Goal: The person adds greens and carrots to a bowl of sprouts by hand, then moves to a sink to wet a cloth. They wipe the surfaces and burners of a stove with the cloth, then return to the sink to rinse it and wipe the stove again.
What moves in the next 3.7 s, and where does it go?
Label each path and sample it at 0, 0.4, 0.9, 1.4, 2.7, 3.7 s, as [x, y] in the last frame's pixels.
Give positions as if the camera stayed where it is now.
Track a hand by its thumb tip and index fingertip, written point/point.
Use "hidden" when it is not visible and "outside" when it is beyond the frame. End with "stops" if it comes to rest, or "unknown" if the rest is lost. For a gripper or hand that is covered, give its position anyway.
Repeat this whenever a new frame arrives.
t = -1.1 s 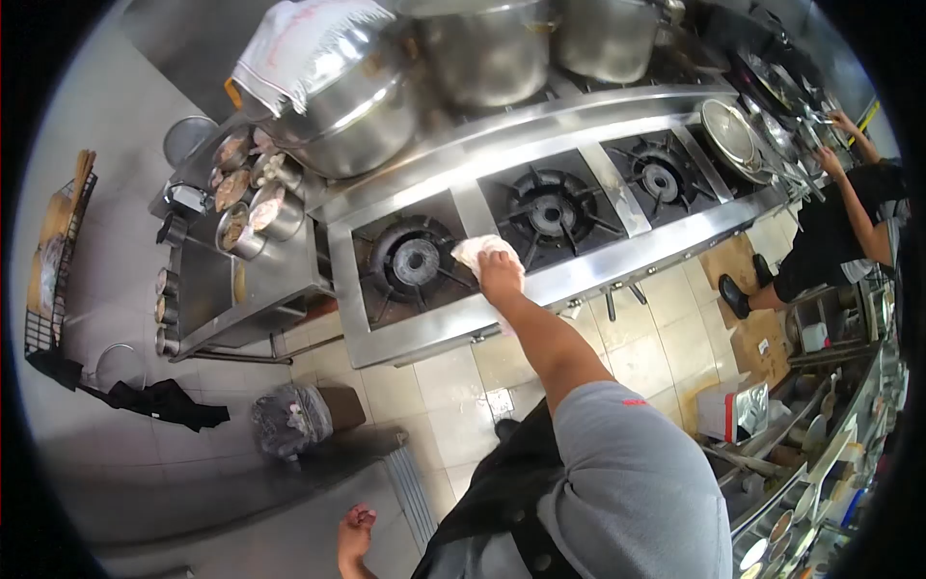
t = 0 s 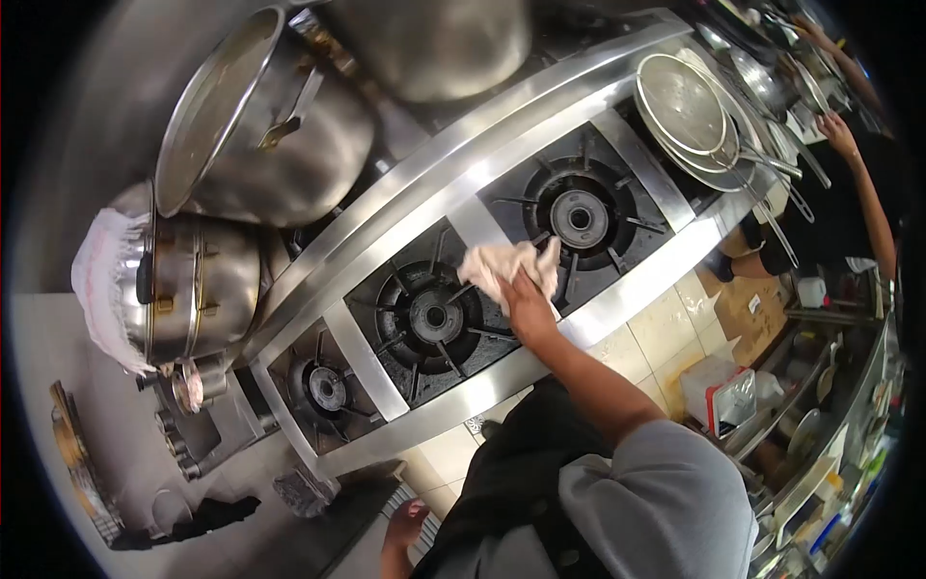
pale pink cleaning cloth: [509, 268] [544, 279] [596, 304] [553, 318] [678, 203] [591, 114]
left hand: [423, 505]/[419, 498] [401, 487]/[394, 476] [411, 507]/[406, 497] [417, 507]/[413, 498] [457, 468]/[445, 462] [471, 494]/[463, 492]
right hand: [509, 295]/[498, 270] [542, 306]/[545, 286] [590, 307]/[588, 291] [529, 338]/[526, 315] [657, 190]/[657, 181] [561, 123]/[562, 121]

